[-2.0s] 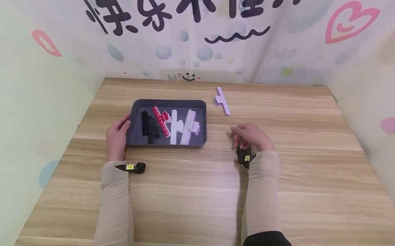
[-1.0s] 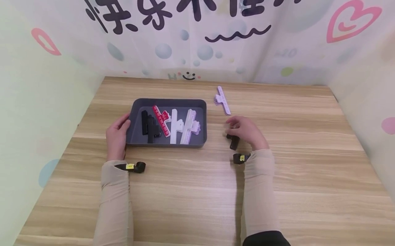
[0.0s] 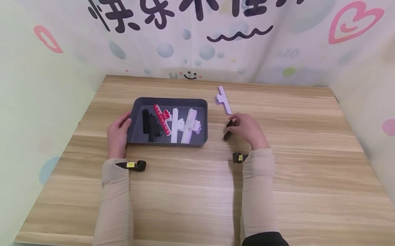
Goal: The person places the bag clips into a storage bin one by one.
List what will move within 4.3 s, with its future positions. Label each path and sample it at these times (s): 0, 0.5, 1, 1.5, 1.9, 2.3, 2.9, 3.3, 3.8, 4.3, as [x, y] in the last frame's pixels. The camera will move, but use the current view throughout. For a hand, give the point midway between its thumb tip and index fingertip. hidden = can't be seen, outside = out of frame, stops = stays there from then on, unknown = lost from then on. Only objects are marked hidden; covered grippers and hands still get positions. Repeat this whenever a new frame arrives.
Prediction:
black bag clip: [230, 131] [228, 119] [206, 113] [186, 120] [180, 125] [179, 129] [177, 131] stops
right hand: [228, 124] [228, 116] [208, 114] [189, 121] [182, 127] [181, 133] [182, 133] [183, 131] [191, 121] [217, 112]

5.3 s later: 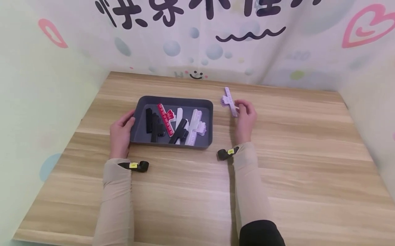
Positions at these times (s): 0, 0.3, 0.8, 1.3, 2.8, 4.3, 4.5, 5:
lavender bag clip: [230, 102] [229, 101] [226, 98] [227, 101] [227, 112] [214, 100] [205, 101] [188, 107]
right hand: [237, 102] [234, 98] [222, 99] [221, 105] [230, 107] [217, 97] [208, 99] [191, 107]

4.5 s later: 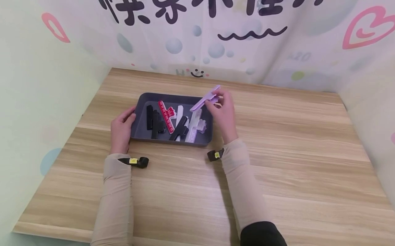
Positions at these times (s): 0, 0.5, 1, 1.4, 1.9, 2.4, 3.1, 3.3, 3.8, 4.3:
lavender bag clip: [206, 98] [189, 105] [185, 110] [185, 109] [184, 111] [182, 115] stops
right hand: [209, 97] [191, 105] [187, 110] [186, 110] [184, 112] [185, 113] [187, 111] [189, 109] stops

